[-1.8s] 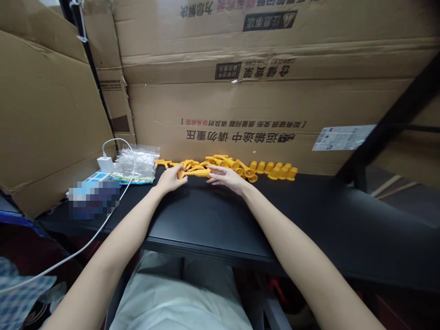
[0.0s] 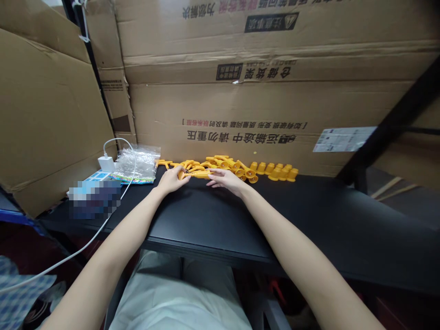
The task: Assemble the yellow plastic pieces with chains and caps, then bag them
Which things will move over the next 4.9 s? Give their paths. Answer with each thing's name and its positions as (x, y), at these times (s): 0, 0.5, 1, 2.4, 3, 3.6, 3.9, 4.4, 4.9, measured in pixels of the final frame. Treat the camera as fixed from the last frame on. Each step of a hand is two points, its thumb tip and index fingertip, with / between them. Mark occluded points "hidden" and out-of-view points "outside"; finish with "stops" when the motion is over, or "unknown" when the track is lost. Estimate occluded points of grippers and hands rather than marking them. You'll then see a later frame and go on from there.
yellow corkscrew with cap: (197, 174) (197, 174) (218, 155) (221, 162) hidden hidden hidden hidden hidden
yellow plastic cap: (274, 174) (274, 174) (274, 174) (274, 174) (274, 174) (278, 165) (267, 152) (211, 170) (203, 183)
left hand: (189, 177)/(186, 173) (188, 177)/(186, 173) (188, 175)/(185, 163) (186, 179)/(187, 181) (187, 180)/(187, 182) (183, 183)/(182, 177) (182, 181)/(181, 178) (168, 178)/(170, 172) (163, 176)/(162, 171)
right hand: (207, 175)/(205, 169) (207, 175)/(205, 169) (223, 161)/(225, 151) (218, 169)/(215, 156) (263, 175)/(264, 171) (268, 171)/(268, 167) (259, 159)/(258, 154) (207, 176)/(211, 169) (198, 190)/(199, 189)

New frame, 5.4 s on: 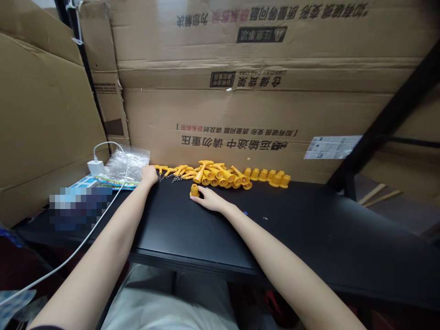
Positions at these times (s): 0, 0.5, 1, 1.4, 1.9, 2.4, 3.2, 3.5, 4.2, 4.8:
yellow plastic cap: (195, 191) (195, 190) (195, 191) (194, 190) (202, 183) (204, 184) (199, 184) (198, 185) (197, 180) (199, 181)
yellow T-handle with metal spiral: hidden hidden (155, 182) (161, 187) (170, 186) (175, 180) (183, 184) (182, 184) (182, 180) (183, 181)
left hand: (155, 175)/(155, 171) (156, 145)/(155, 148) (181, 172)/(179, 177) (160, 185)/(167, 182) (164, 186)/(168, 184) (172, 183)/(175, 179) (179, 187)/(182, 182) stops
right hand: (190, 198)/(192, 196) (191, 198)/(192, 196) (191, 197)/(192, 196) (191, 197)/(193, 196) (197, 188)/(196, 185) (204, 188)/(202, 180) (204, 186)/(199, 181) (201, 188)/(195, 179) (201, 175)/(201, 184) (202, 172)/(206, 185)

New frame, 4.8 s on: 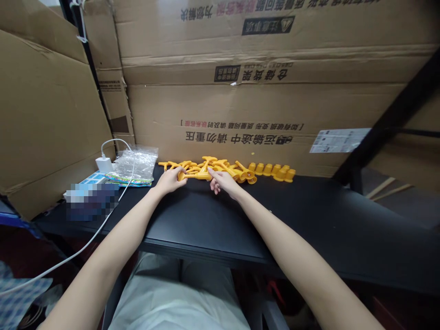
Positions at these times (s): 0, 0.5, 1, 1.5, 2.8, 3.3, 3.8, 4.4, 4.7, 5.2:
yellow plastic cap: (204, 176) (202, 175) (202, 175) (202, 175) (241, 155) (240, 168) hidden hidden hidden hidden
yellow T-handle with metal spiral: (188, 176) (187, 175) (187, 175) (187, 175) (230, 145) (228, 162) hidden hidden hidden hidden
yellow plastic cap: (280, 175) (280, 175) (280, 175) (280, 175) (280, 175) (280, 175) (280, 175) (280, 175) (283, 166) (270, 147)
left hand: (186, 180)/(186, 174) (187, 178)/(184, 175) (188, 178)/(185, 175) (188, 178)/(185, 175) (190, 179)/(188, 169) (189, 181)/(189, 178) (189, 181)/(189, 181) (189, 183)/(189, 184) (185, 180)/(186, 181) (164, 178)/(168, 172)
right hand: (207, 167)/(211, 180) (207, 179)/(204, 170) (207, 176)/(205, 170) (206, 174)/(205, 174) (239, 155)/(245, 157) (237, 168)/(234, 163) (264, 177)/(264, 172) (265, 176)/(264, 176) (267, 172)/(268, 168) (259, 160)/(261, 150)

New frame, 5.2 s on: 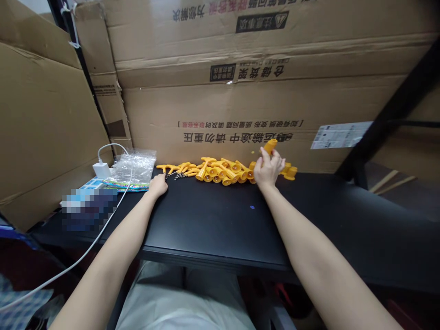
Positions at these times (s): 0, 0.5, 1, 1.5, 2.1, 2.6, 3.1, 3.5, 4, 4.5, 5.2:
yellow plastic cap: (270, 147) (234, 152) (223, 160) (212, 166) (203, 184) (202, 184) (202, 178) stops
yellow T-handle with metal spiral: (164, 168) (158, 173) (158, 174) (176, 179) (175, 186) (181, 184) (188, 178) stops
left hand: (163, 182)/(167, 175) (166, 183)/(169, 180) (162, 174)/(166, 174) (181, 180)/(181, 174) (174, 191)/(173, 186) (176, 185)/(179, 185) (183, 181)/(186, 180) (183, 182)/(186, 180) (186, 181)/(188, 179) stops
right hand: (259, 159)/(260, 149) (230, 159)/(230, 157) (219, 166)/(226, 161) (211, 174)/(214, 165) (208, 188)/(203, 182) (207, 187)/(201, 179) (207, 180)/(205, 173) (206, 180)/(207, 177) (210, 167)/(210, 184) (207, 171)/(211, 180) (207, 177)/(205, 171)

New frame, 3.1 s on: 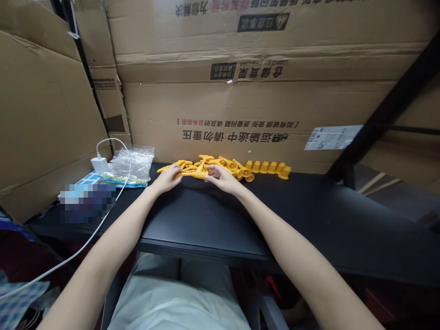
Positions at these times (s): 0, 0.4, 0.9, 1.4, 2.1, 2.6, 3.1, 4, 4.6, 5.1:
right hand: (204, 177)/(203, 169) (203, 176)/(204, 174) (208, 164)/(207, 180) (205, 168)/(208, 177) (205, 174)/(203, 168) (204, 171)/(205, 172) (205, 166)/(207, 175) (206, 169)/(209, 176) (204, 171)/(205, 175) (204, 171)/(205, 174)

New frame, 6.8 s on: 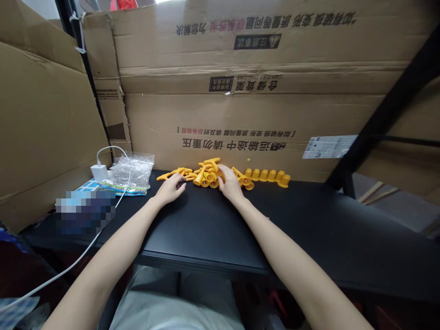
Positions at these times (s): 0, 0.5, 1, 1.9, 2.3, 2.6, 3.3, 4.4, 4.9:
yellow plastic cap: (284, 182) (284, 182) (284, 182) (284, 160) (236, 157) (209, 182) (204, 186) stops
yellow T-handle with metal spiral: (164, 177) (164, 177) (164, 177) (161, 186) (168, 188) (177, 183) (178, 184) (186, 184) (186, 184)
left hand: (185, 184)/(186, 183) (185, 186)/(187, 185) (185, 187)/(187, 189) (164, 187)/(167, 185) (162, 189)/(167, 186) (169, 187)/(174, 182) (171, 187)/(176, 182) (180, 188)/(182, 184) (182, 188)/(183, 184)
right hand: (219, 176)/(216, 165) (231, 169)/(233, 159) (275, 182)/(276, 179) (273, 164)/(276, 162) (231, 160)/(240, 154) (208, 185)/(209, 180) (207, 189)/(204, 184) (203, 188)/(201, 180) (205, 178)/(209, 191)

